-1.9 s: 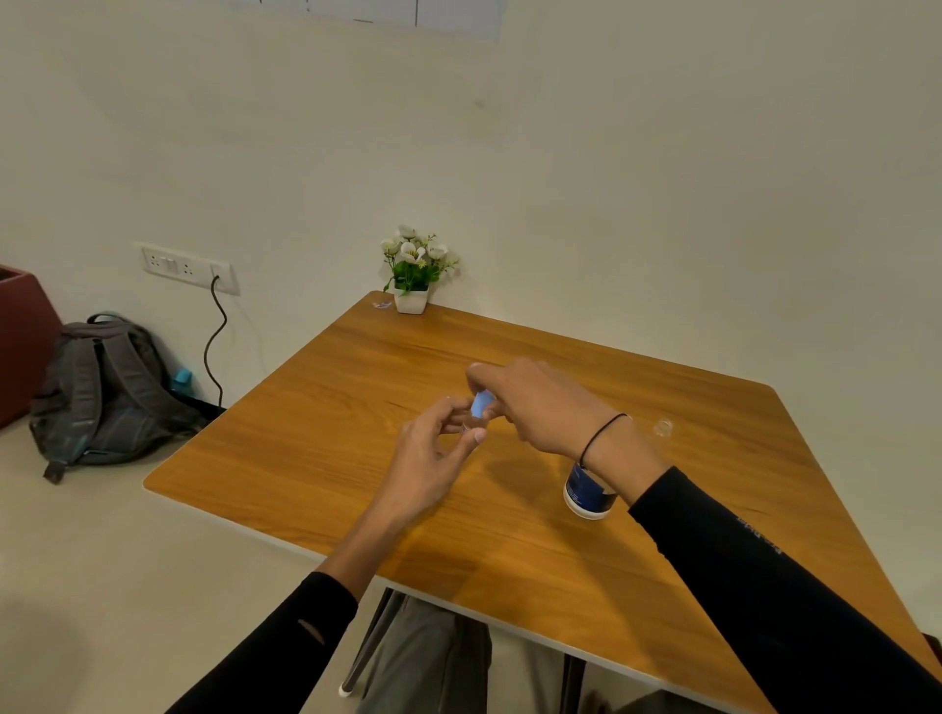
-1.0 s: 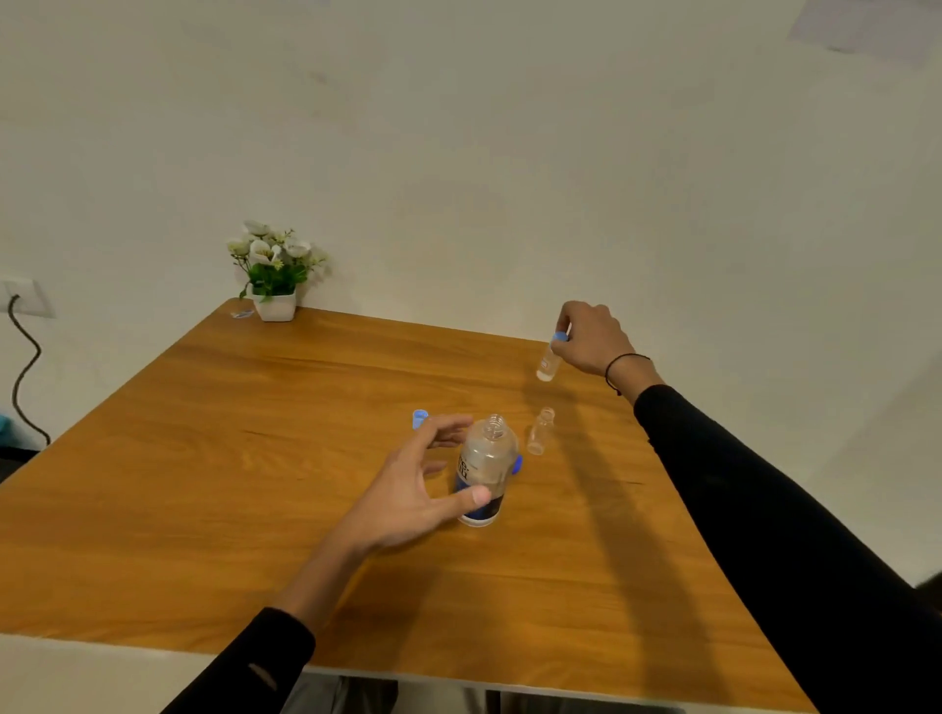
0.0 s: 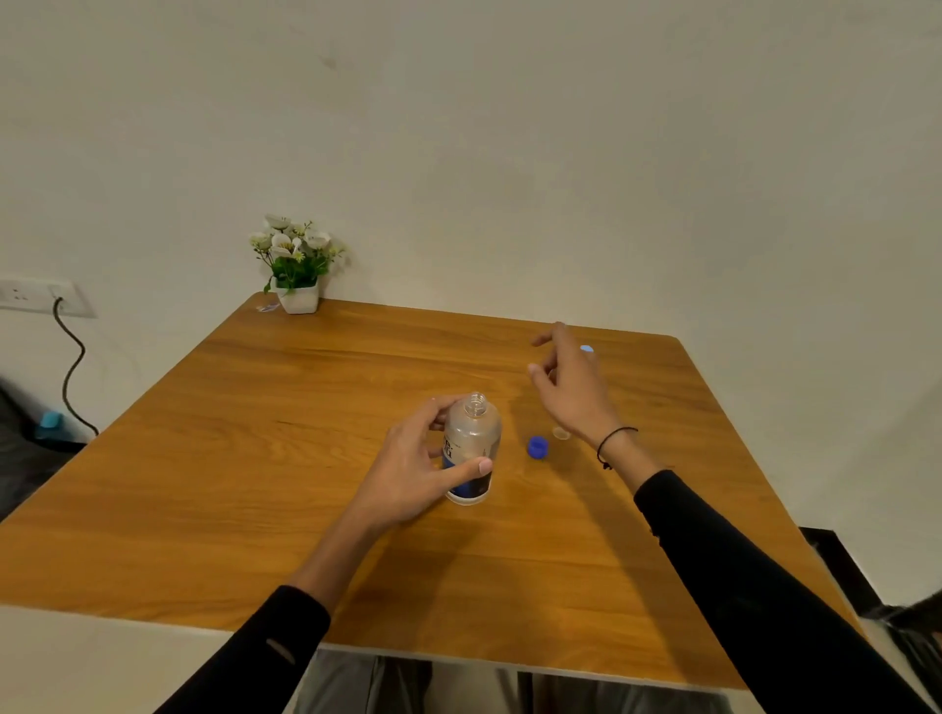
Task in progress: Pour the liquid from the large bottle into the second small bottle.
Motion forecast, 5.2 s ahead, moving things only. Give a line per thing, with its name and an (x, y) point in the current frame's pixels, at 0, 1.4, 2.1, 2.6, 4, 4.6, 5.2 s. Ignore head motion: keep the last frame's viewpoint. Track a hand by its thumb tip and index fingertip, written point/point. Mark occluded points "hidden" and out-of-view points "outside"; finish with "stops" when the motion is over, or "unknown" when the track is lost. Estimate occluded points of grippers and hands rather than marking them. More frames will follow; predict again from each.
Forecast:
small clear bottle: (561, 431) (504, 337) (369, 375) (396, 418) (405, 442) stops
left hand: (491, 461)/(471, 391) (473, 375)/(456, 320) (388, 390)/(377, 346) (411, 431)/(410, 391) (420, 457)/(418, 419) stops
right hand: (531, 365)/(533, 345) (487, 338)/(508, 324) (426, 462)/(478, 381) (433, 454)/(460, 384) (458, 466)/(447, 399) (470, 463)/(445, 398) (478, 457)/(445, 396)

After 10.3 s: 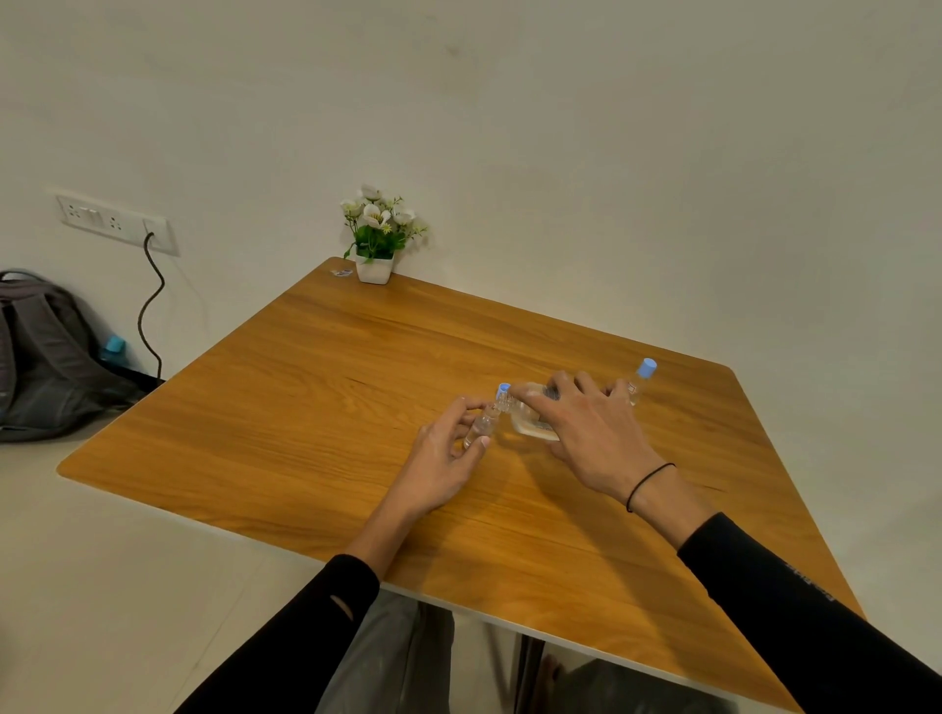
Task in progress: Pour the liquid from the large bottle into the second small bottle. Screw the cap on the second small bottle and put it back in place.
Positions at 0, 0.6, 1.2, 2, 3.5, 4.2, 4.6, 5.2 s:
small clear bottle: (484, 423) (485, 421) (484, 418) (471, 410) (452, 405) (454, 410) (459, 416) (462, 413)
small light blue cap: (503, 390) (503, 390) (503, 390) (503, 390) hidden (466, 379) (470, 391) (472, 392)
large clear bottle with blue label: (540, 415) (539, 416) (532, 421) (562, 419) (568, 411) stops
left hand: (483, 435)/(492, 399) (485, 437)/(492, 402) (483, 435)/(488, 400) (475, 421)/(474, 385) (458, 412)/(452, 383) (461, 416)/(456, 388) (464, 419)/(465, 388) (466, 421)/(462, 393)
right hand: (546, 429)/(518, 380) (544, 430)/(517, 379) (532, 442)/(518, 377) (529, 427)/(585, 378) (484, 389)/(487, 389) (464, 382)/(473, 372) (476, 391)/(466, 389) (473, 400)/(463, 376)

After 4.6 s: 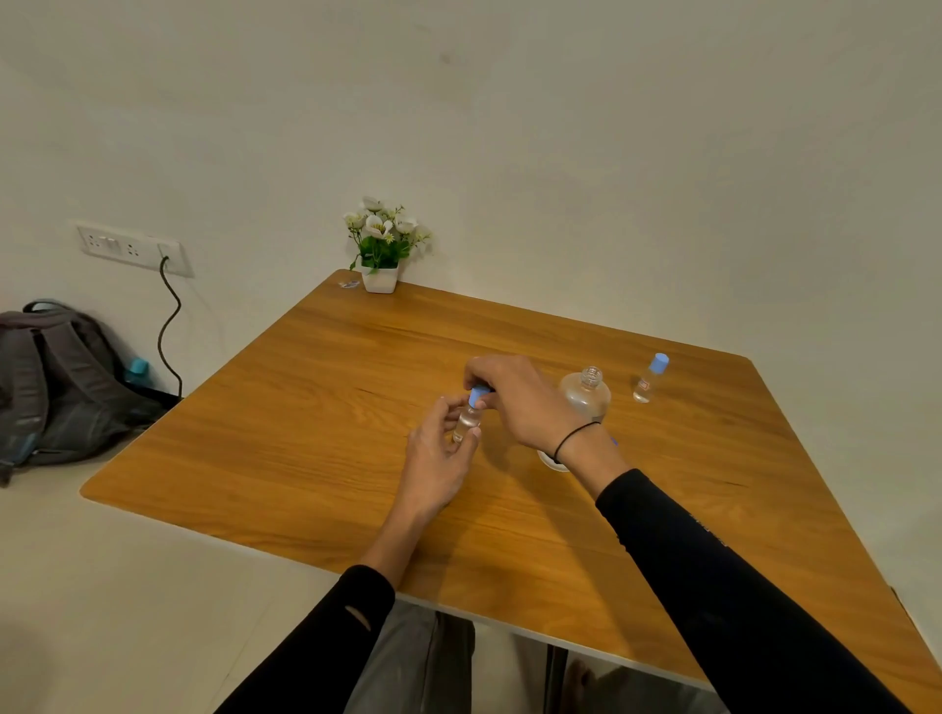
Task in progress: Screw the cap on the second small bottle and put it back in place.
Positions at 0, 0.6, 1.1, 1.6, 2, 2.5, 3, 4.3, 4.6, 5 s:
small clear bottle: (648, 384) (648, 384) (648, 384) (648, 384) (648, 384) (648, 384) (648, 384) (670, 339) (671, 326) (668, 331)
small light blue cap: (658, 362) (658, 362) (658, 362) (658, 362) (658, 362) (658, 362) (658, 362) (672, 324) (673, 314) (679, 314)
small clear bottle: (468, 421) (471, 419) (472, 419) (474, 414) (494, 428) (556, 440) (739, 447) (699, 350) (693, 334) (697, 337)
small light blue cap: (478, 396) (480, 396) (482, 392) (480, 395) (495, 403) (566, 408) (756, 420) (708, 335) (700, 321) (708, 320)
left hand: (474, 424)/(473, 393) (476, 426)/(471, 398) (476, 427)/(473, 403) (480, 427)/(476, 395) (511, 441)/(489, 390) (537, 472)/(527, 428) (698, 447)/(713, 432) (668, 342)/(657, 337) (668, 337)/(655, 331) (681, 352)/(661, 345)
right hand: (484, 396)/(474, 394) (482, 405)/(470, 381) (474, 395)/(489, 388) (483, 397)/(484, 395) (478, 418)/(502, 409) (543, 418)/(570, 410) (730, 427)/(754, 427) (690, 357)/(699, 355) (683, 344)/(693, 345) (694, 358)/(709, 350)

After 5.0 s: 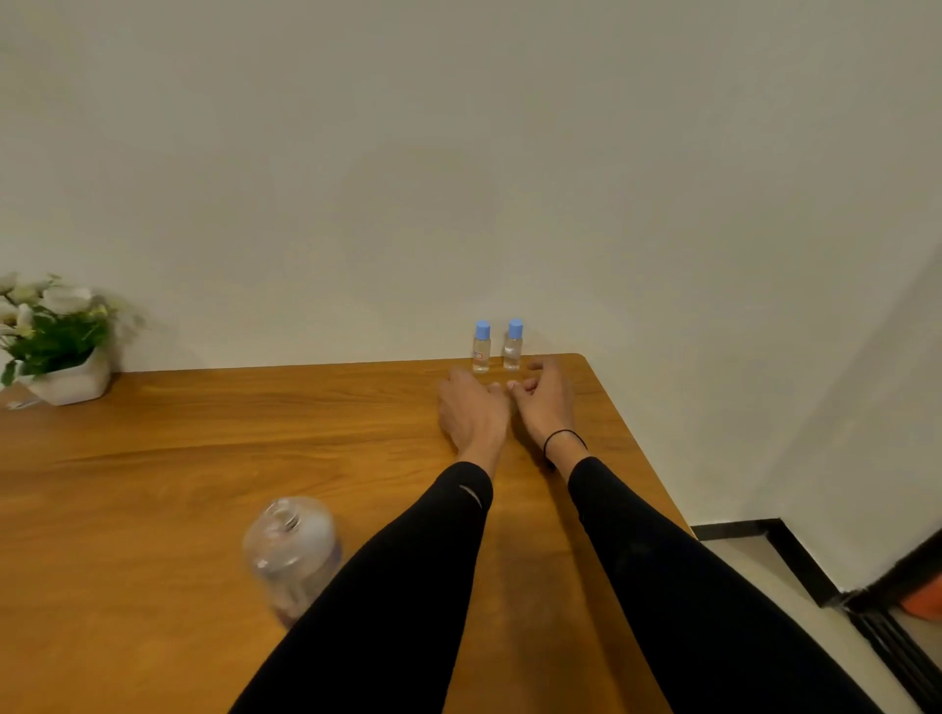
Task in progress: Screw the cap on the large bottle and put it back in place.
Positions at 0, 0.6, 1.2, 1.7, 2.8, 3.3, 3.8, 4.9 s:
large clear bottle with blue label: (294, 558) (294, 558) (294, 583) (292, 584) (291, 595) stops
dark blue cap: (371, 592) (371, 592) (371, 592) (380, 551) (258, 521) stops
left hand: (492, 380)/(470, 375) (420, 594)/(414, 585) (273, 653)/(196, 573) (319, 598)/(244, 502) (332, 568)/(289, 504) (331, 571)/(289, 509) (331, 569)/(286, 502) (332, 570)/(283, 499)
right hand: (510, 382)/(526, 367) (445, 570)/(434, 548) (292, 641)/(327, 527) (370, 540)/(357, 533) (276, 521)/(249, 501) (279, 517)/(275, 512) (256, 531)/(265, 490) (261, 529)/(244, 493)

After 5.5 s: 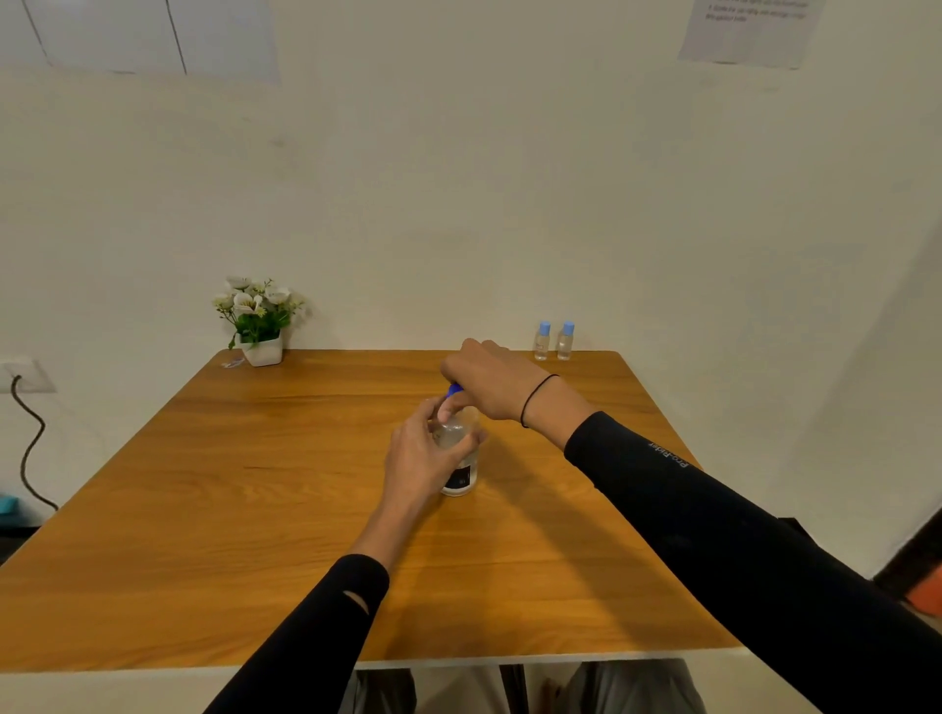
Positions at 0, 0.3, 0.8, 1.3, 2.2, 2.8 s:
large clear bottle with blue label: (456, 449) (456, 449) (456, 447) (455, 449) (383, 401) (318, 329)
dark blue cap: (455, 392) (455, 401) (455, 394) (452, 391) (380, 361) (312, 294)
left hand: (484, 429)/(453, 398) (483, 429)/(454, 400) (484, 428)/(447, 396) (483, 429)/(449, 398) (389, 425)/(372, 396) (319, 354)/(314, 349)
right hand: (445, 392)/(460, 386) (449, 388)/(459, 387) (445, 409)/(428, 378) (444, 398)/(455, 395) (368, 414)/(388, 389) (306, 340)/(329, 324)

